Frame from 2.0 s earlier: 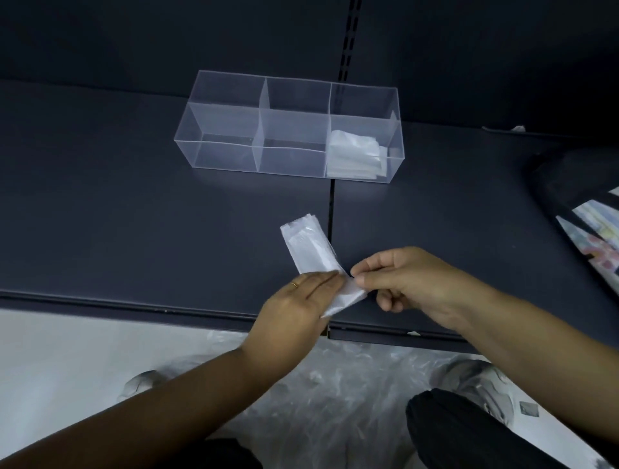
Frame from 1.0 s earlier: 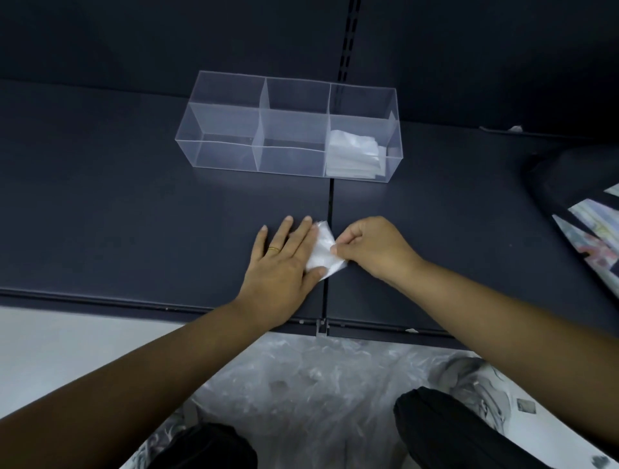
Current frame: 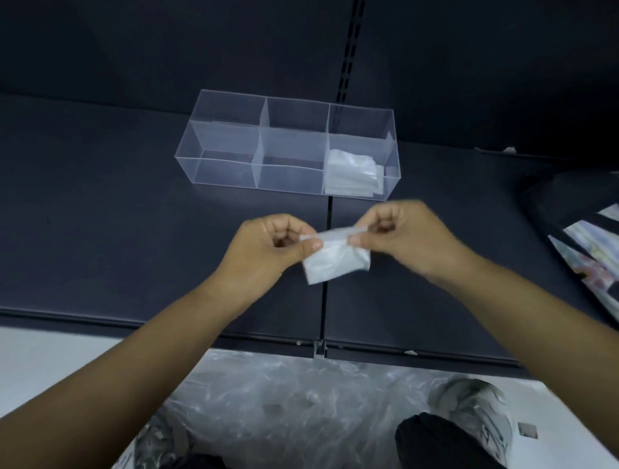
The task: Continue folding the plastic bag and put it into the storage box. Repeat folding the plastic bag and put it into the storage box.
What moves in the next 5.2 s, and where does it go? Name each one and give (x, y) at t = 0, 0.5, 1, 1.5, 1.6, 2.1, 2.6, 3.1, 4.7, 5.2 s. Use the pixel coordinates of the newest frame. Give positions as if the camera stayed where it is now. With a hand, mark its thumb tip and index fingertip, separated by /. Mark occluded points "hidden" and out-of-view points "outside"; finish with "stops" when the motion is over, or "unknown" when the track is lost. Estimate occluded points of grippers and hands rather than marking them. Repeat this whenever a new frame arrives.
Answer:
translucent plastic bag: (335, 255) (353, 163) (346, 180) (352, 168) stops
translucent plastic bag: hidden hidden hidden hidden (327, 417) (336, 303) (343, 279) (335, 291) (302, 281) (280, 295)
left hand: (317, 244)/(316, 241) (292, 294)/(291, 280) (291, 297)/(290, 281) (289, 327)/(284, 283) (289, 328)/(284, 284) (304, 314)/(323, 297) (260, 272)/(245, 254) (403, 296)/(398, 230) (219, 247)/(204, 258) (327, 241)/(321, 246)
right hand: (347, 243)/(353, 238) (369, 161)/(380, 145) (322, 158)/(332, 175) outside/(306, 410) (334, 452)/(315, 409) (357, 270)/(380, 298) (443, 233)/(443, 235) (404, 264)/(410, 267) (402, 247)/(406, 221) (331, 257)/(322, 258)

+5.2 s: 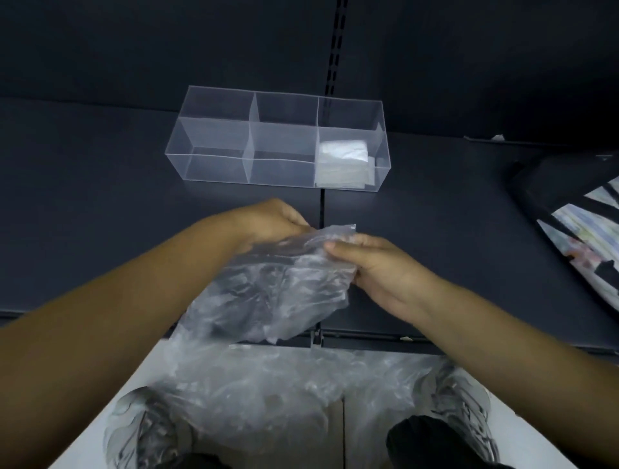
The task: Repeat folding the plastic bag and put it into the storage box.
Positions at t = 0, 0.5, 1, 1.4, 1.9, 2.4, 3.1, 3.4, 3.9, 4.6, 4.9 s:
translucent plastic bag: (276, 287) (315, 286) (326, 285) (306, 276) (306, 272) (297, 271) (289, 267) (306, 261) (311, 265) (310, 258) (316, 268)
left hand: (320, 233)/(315, 238) (315, 226)/(316, 235) (270, 218)/(277, 235) (248, 236)/(245, 246) (275, 201)/(273, 212) (241, 197)/(243, 204) (259, 303)/(240, 259) (262, 308)/(245, 268) (249, 299)/(224, 262) (233, 300)/(251, 310) (237, 322)/(232, 340)
right hand: (324, 247)/(316, 249) (379, 214)/(320, 229) (369, 256)/(329, 256) (466, 190)/(439, 207) (408, 254)/(419, 252) (426, 216)/(432, 212) (366, 360)/(383, 353) (424, 298)/(442, 319) (432, 284)/(434, 285) (449, 287)/(431, 286) (449, 305)/(448, 299)

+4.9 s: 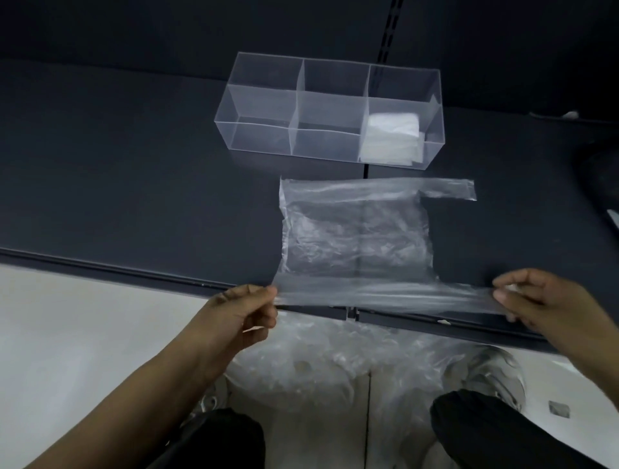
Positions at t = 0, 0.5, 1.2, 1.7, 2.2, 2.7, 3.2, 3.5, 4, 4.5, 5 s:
translucent plastic bag: (356, 244) (355, 255) (346, 251) (344, 249) (332, 250) (337, 231) (331, 228) (335, 228) (335, 229) (333, 226) (340, 230)
left hand: (277, 288)/(273, 304) (322, 270)/(324, 258) (327, 229)/(313, 190) (321, 319)/(320, 263) (276, 292)/(287, 288) (247, 214)/(251, 216) (266, 208)/(273, 192) (322, 251)/(309, 207) (312, 263)/(281, 204) (354, 281)/(344, 227) (345, 261)/(348, 256)
right hand: (494, 292)/(494, 286) (374, 238)/(361, 214) (351, 228)/(362, 189) (374, 280)/(387, 228) (422, 296)/(409, 291) (480, 224)/(472, 240) (444, 200)/(455, 214) (381, 200)/(375, 176) (414, 215)/(428, 180) (387, 252)/(390, 256) (363, 296)/(358, 239)

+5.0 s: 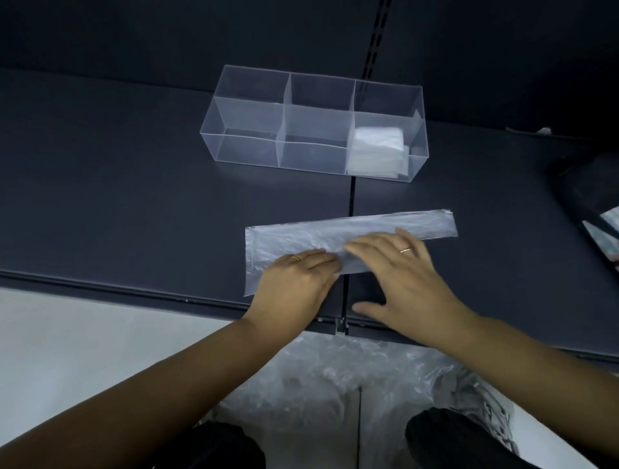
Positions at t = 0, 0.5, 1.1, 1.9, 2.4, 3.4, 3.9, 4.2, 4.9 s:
translucent plastic bag: (329, 243) (323, 239) (334, 237) (336, 236) (359, 276) (342, 274) (332, 254) (328, 258) (321, 252)
left hand: (334, 274)/(336, 268) (250, 234)/(253, 242) (330, 294)/(311, 249) (326, 291)/(311, 248) (430, 340)/(432, 279) (335, 244)/(335, 219) (345, 267)/(359, 281) (322, 246)/(338, 248) (328, 274)/(302, 235)
right hand: (352, 309)/(346, 252) (376, 226)/(380, 232) (364, 219)/(365, 201) (432, 224)/(438, 226) (447, 344)/(439, 320) (367, 289)/(372, 283) (382, 280)/(373, 232) (342, 261)/(348, 260) (328, 257)/(341, 261)

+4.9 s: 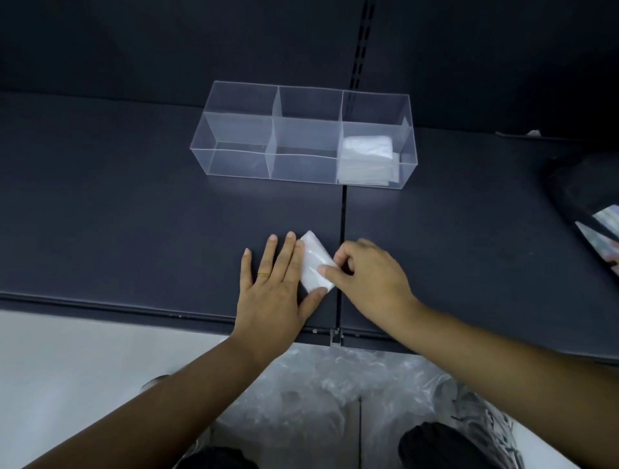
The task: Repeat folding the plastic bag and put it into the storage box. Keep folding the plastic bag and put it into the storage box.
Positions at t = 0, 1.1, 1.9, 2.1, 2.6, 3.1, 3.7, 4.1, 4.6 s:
translucent plastic bag: (313, 263) (368, 147) (364, 152) (369, 150) stops
translucent plastic bag: hidden hidden hidden hidden (331, 401) (355, 310) (327, 257) (344, 261) (377, 273)
left hand: (321, 284)/(295, 246) (304, 248)/(304, 253) (318, 302)/(304, 270) (315, 309)/(303, 268) (298, 315)/(305, 289) (278, 253)/(285, 271) (279, 258)/(236, 210) (347, 313)/(288, 220) (337, 264)/(338, 283)
right hand: (321, 268)/(334, 270) (384, 141)/(396, 147) (339, 153)/(351, 166) (342, 262)/(337, 261) (333, 379)/(333, 381) (431, 225)/(432, 235) (327, 367)/(311, 310) (385, 231)/(357, 235) (428, 227)/(417, 246)

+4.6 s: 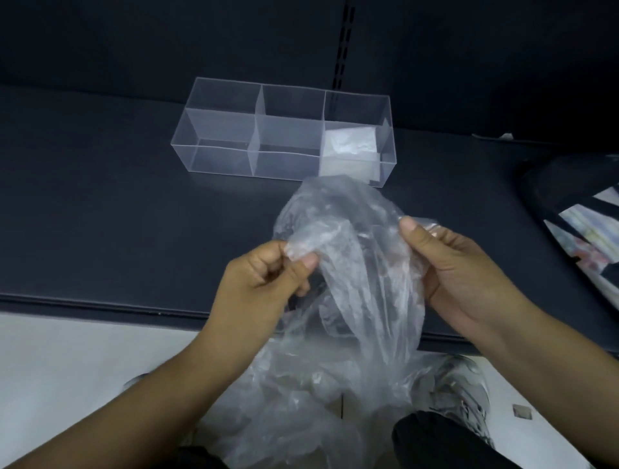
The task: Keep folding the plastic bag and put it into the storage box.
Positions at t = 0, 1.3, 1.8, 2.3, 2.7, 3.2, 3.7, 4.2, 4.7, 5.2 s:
translucent plastic bag: (353, 266) (347, 289) (348, 300) (293, 267) (295, 261) (311, 249) (313, 254) (318, 250) (313, 267) (305, 267)
left hand: (314, 258)/(315, 276) (279, 225)/(294, 241) (311, 227)/(304, 211) (272, 195)/(274, 201) (250, 181)/(256, 204) (227, 172)/(236, 191) (263, 297)/(267, 308) (245, 301)/(247, 303) (248, 318)/(224, 338) (282, 283)/(266, 238)
right hand: (401, 222)/(392, 241) (453, 209)/(448, 224) (363, 210)/(362, 218) (376, 231)/(390, 209) (383, 190)/(378, 194) (445, 186)/(445, 185) (360, 312)/(370, 308) (442, 295)/(452, 265) (457, 304)/(462, 287) (309, 277)/(322, 232)

